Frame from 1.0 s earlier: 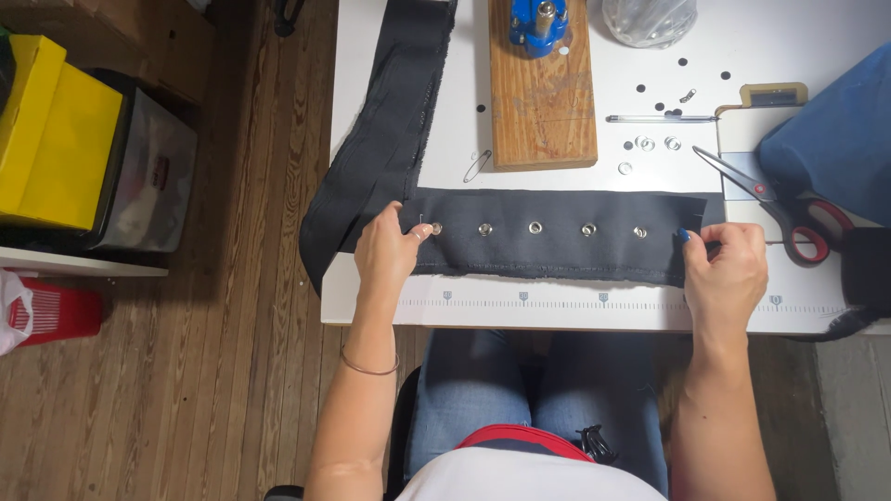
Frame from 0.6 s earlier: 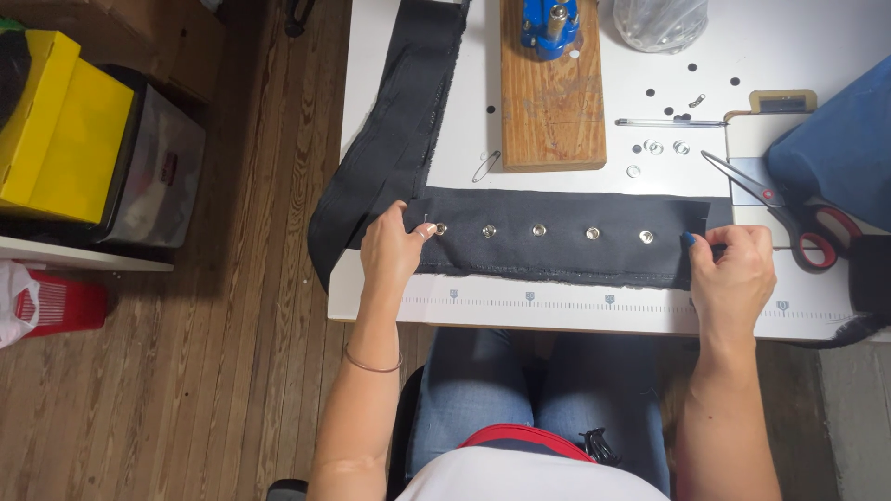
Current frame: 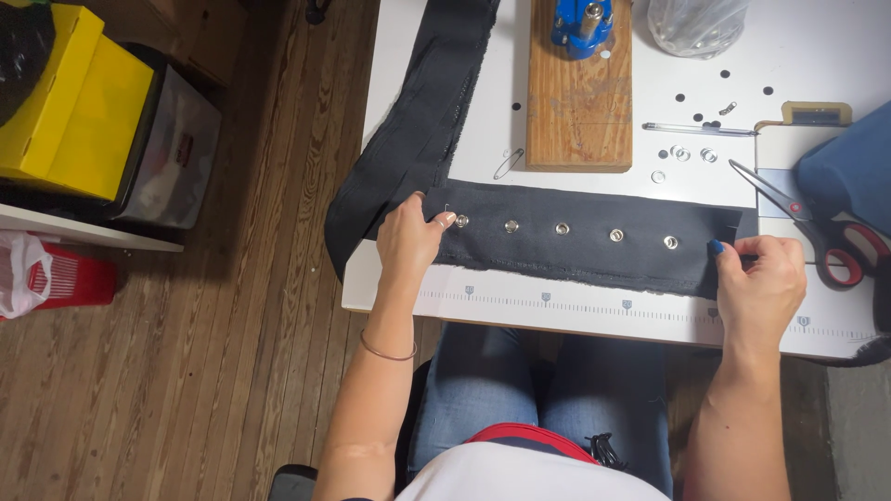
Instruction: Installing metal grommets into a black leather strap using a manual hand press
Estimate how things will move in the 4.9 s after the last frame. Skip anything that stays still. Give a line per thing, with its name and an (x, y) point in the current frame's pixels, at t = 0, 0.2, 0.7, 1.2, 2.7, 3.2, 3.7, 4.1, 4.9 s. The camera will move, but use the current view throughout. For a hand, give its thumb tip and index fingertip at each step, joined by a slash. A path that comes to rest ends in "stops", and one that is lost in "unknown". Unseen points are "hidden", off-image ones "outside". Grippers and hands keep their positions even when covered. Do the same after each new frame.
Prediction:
short black strap with five grommets: (579, 237) (580, 237) (581, 238) (578, 238) (577, 238) (577, 278) (576, 296) stops
left hand: (449, 214)/(419, 198) (450, 214)/(422, 211) (449, 216)/(420, 225) (445, 218)/(419, 225) (447, 218)/(419, 226) (443, 252)/(409, 258) (442, 268)/(409, 279) (442, 268)/(411, 279) (418, 279)/(394, 246)
right hand: (723, 247)/(735, 252) (725, 247)/(736, 252) (722, 248)/(737, 253) (719, 247)/(735, 253) (720, 246)/(735, 253) (730, 288)/(739, 293) (728, 310)/(734, 314) (728, 309)/(733, 313) (731, 308)/(748, 288)

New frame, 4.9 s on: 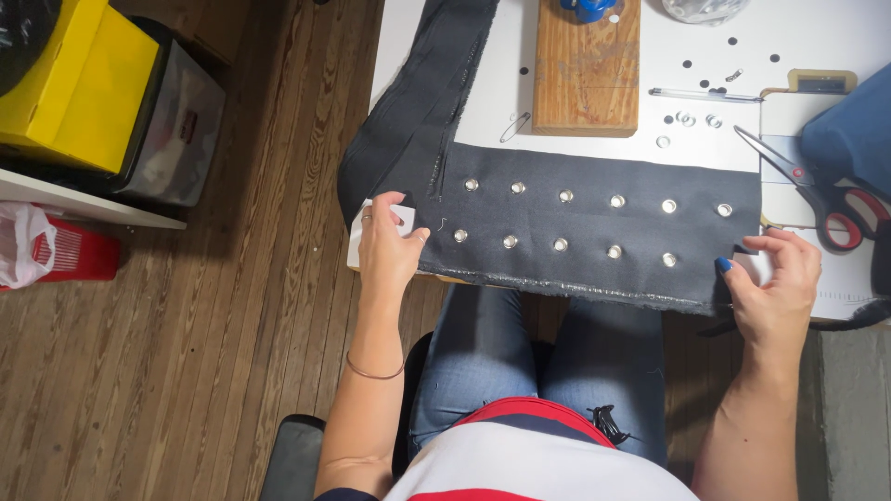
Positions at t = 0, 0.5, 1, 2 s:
left hand: (423, 234)/(401, 201) (388, 193)/(399, 160) (406, 193)/(431, 142) (409, 187)/(442, 145)
right hand: (731, 265)/(748, 244) outside/(872, 213) (831, 240)/(765, 177) (820, 238)/(780, 180)

